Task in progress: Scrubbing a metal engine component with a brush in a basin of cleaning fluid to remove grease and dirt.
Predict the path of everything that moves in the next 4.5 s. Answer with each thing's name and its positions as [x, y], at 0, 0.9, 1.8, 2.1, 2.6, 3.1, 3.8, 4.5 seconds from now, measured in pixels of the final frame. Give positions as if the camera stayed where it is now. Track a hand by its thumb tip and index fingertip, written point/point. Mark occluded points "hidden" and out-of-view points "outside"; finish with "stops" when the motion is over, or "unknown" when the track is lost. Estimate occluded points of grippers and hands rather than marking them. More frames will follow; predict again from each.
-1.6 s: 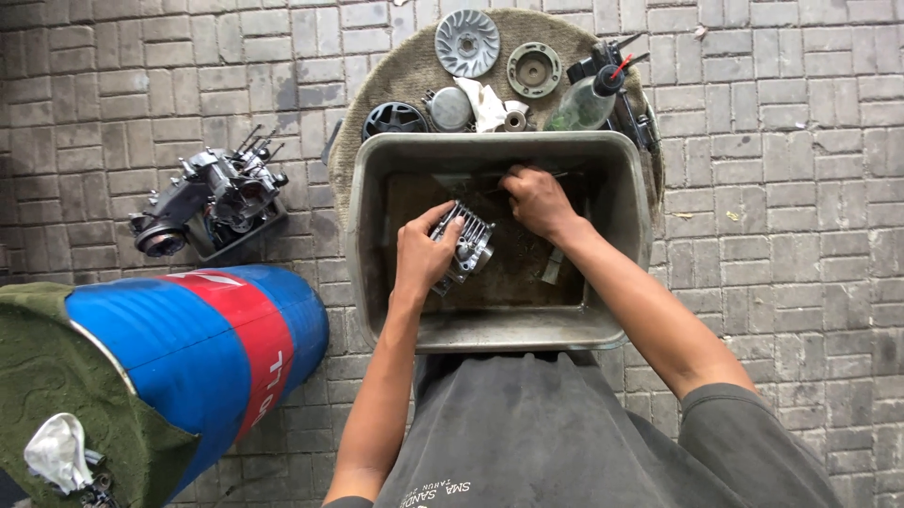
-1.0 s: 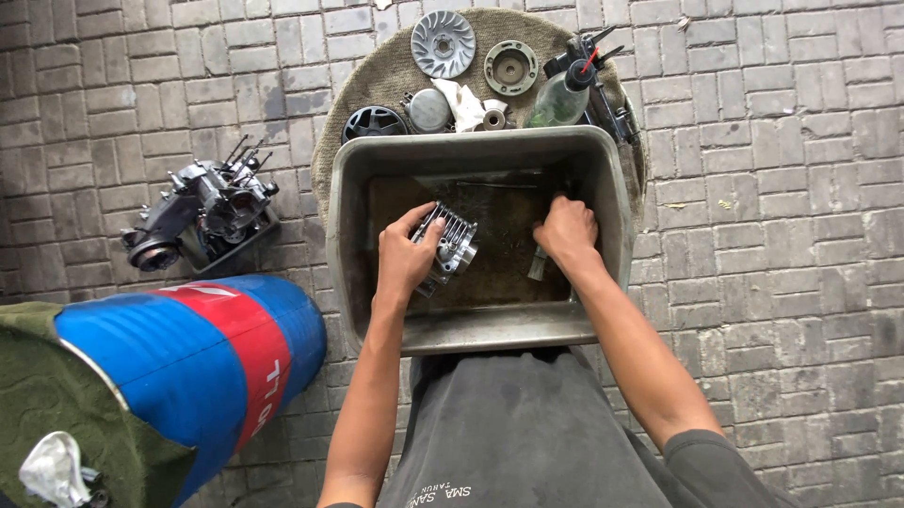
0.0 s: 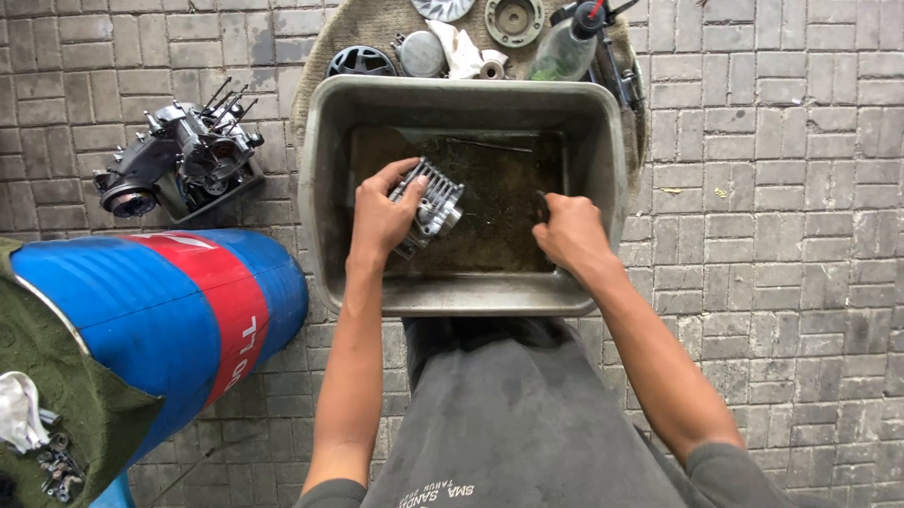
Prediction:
dark-handled paintbrush: [544, 212] [491, 179] [495, 189] [488, 178] [481, 191] [498, 172] stops
left hand: [422, 182]/[420, 160] [421, 171]/[421, 152] [426, 168]/[427, 150] [423, 165]/[425, 148] [438, 152]/[438, 143] [440, 149]/[439, 143] [437, 154]/[436, 143] [431, 166]/[428, 147]
right hand: [549, 227]/[550, 220] [478, 177]/[474, 174] [479, 187]/[475, 186] [473, 176]/[469, 176] [463, 189]/[461, 186] [483, 174]/[480, 170] [478, 178]/[476, 173] [477, 180]/[478, 174]

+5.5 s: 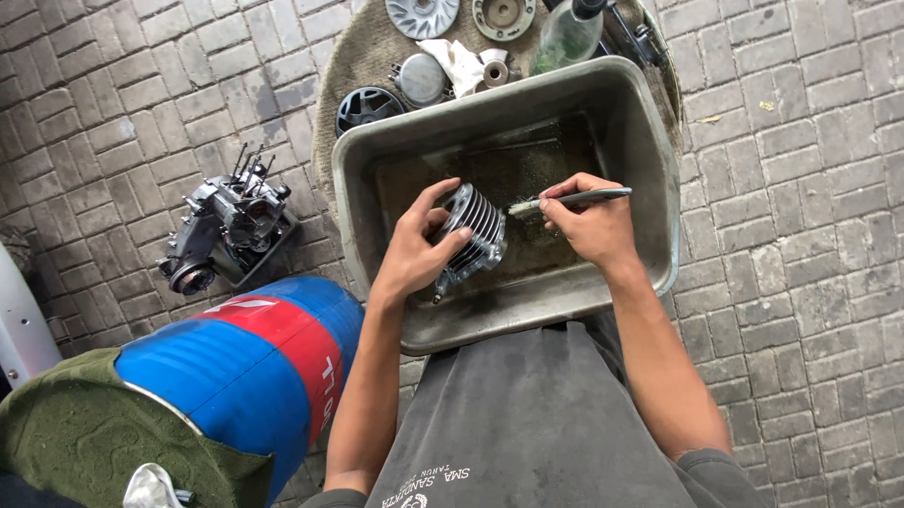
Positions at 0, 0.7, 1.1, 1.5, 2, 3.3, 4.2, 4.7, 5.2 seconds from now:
finned metal engine cylinder: [473, 236] [466, 233] [461, 234] [460, 234] [463, 232] [463, 234] [455, 247] [464, 240] [465, 242]
dark-handled paintbrush: [569, 200] [577, 205] [524, 238] [503, 254] [524, 202] [460, 148] [364, 162] [356, 164] [356, 164]
thin metal scraper: [523, 144] [523, 144] [523, 144] [523, 144] [523, 144] [523, 144] [523, 144] [529, 130] [514, 202]
left hand: [463, 234]/[457, 182] [447, 217]/[445, 193] [426, 209]/[442, 189] [427, 203]/[444, 185] [426, 201]/[440, 182] [431, 205]/[443, 188] [431, 218]/[445, 213] [451, 215]/[440, 194] [449, 213]/[444, 189]
right hand: [544, 204]/[548, 199] [546, 214]/[555, 206] [492, 240]/[503, 239] [479, 260]/[488, 258] [501, 200]/[507, 201] [456, 153]/[456, 143] [393, 158]/[390, 145] [511, 155]/[509, 158] [526, 197]/[500, 192]

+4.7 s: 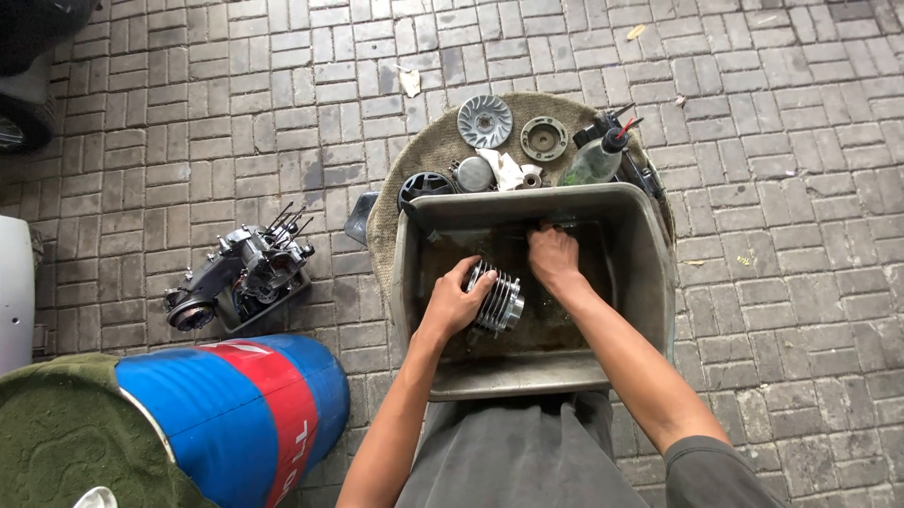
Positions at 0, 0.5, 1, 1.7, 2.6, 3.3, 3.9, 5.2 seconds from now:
thin metal scraper: [554, 229] [545, 270] [558, 284] [552, 295] [518, 274] hidden hidden [532, 293]
right hand: [536, 246]/[533, 248] [556, 269]/[535, 262] [550, 288]/[546, 285] [526, 306]/[520, 302] [504, 293]/[510, 297] [502, 301]/[516, 306] [503, 317]/[516, 317] [506, 300]/[523, 301]

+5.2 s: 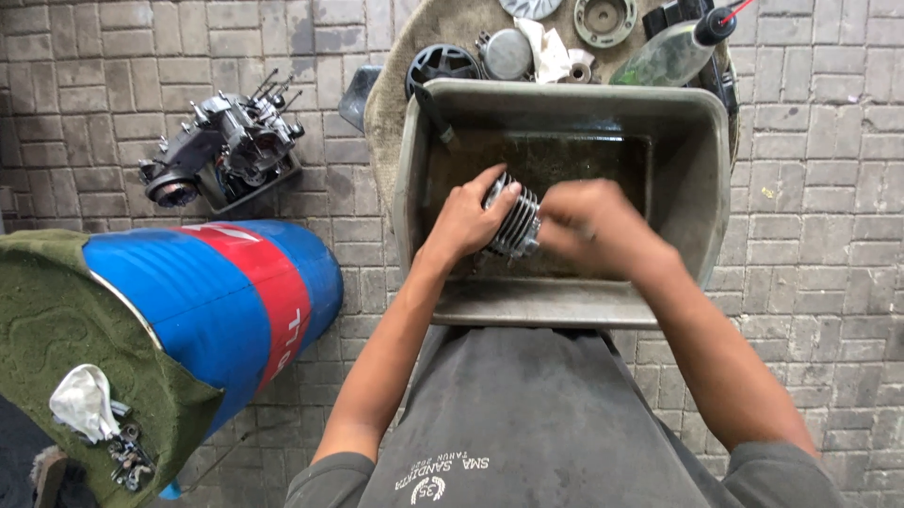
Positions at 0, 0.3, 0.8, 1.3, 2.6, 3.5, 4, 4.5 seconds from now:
thin metal scraper: [568, 226] [573, 216] [562, 240] [552, 263] [553, 248] [537, 263] [564, 222] [571, 225]
right hand: [531, 228]/[551, 231] [539, 214]/[554, 221] [527, 241]/[540, 247] [531, 246]/[536, 249] [526, 241]/[530, 249] [507, 259]/[523, 262] [531, 219]/[546, 225] [534, 214]/[550, 225]

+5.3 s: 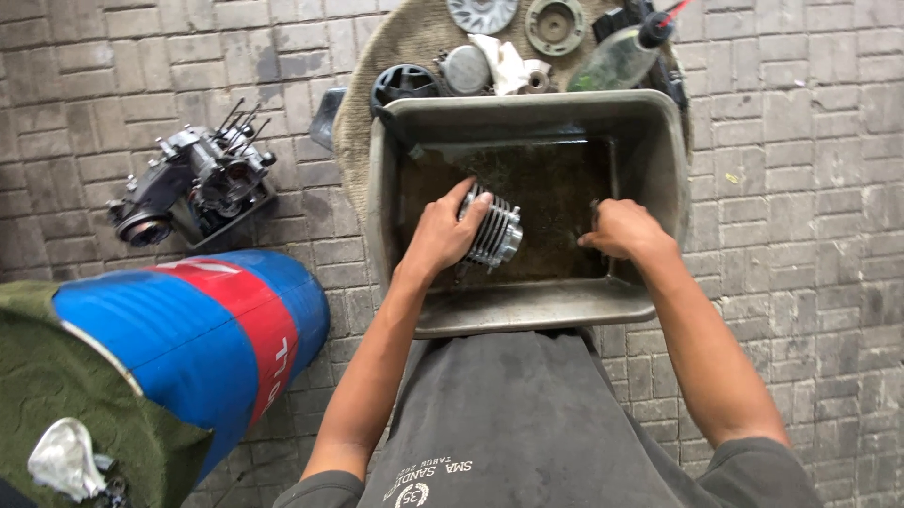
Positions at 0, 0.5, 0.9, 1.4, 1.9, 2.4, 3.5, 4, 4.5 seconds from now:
thin metal scraper: [595, 219] [586, 239] [577, 210] [524, 228] [530, 223] [536, 224] [520, 262] [537, 239] [539, 230]
right hand: [587, 240]/[598, 244] [581, 253]/[591, 262] [549, 218]/[547, 213] [493, 243]/[498, 243] [499, 225]/[510, 234] [506, 223]/[515, 228] [492, 255]/[503, 259] [503, 225]/[517, 236] [509, 216]/[520, 225]

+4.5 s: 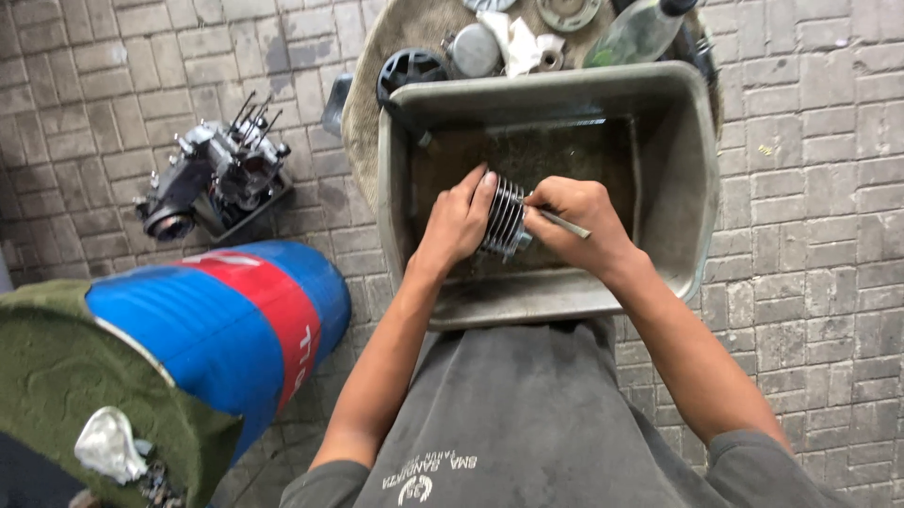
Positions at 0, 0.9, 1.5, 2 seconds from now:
thin metal scraper: [557, 220] [650, 224] [623, 234] [588, 216]
left hand: [491, 176]/[490, 167] [497, 185]/[498, 178] [508, 205]/[495, 181] [517, 277]/[482, 189]
right hand: [524, 206]/[536, 216] [630, 211]/[629, 205] [627, 233]/[631, 234] [560, 225]/[566, 219]

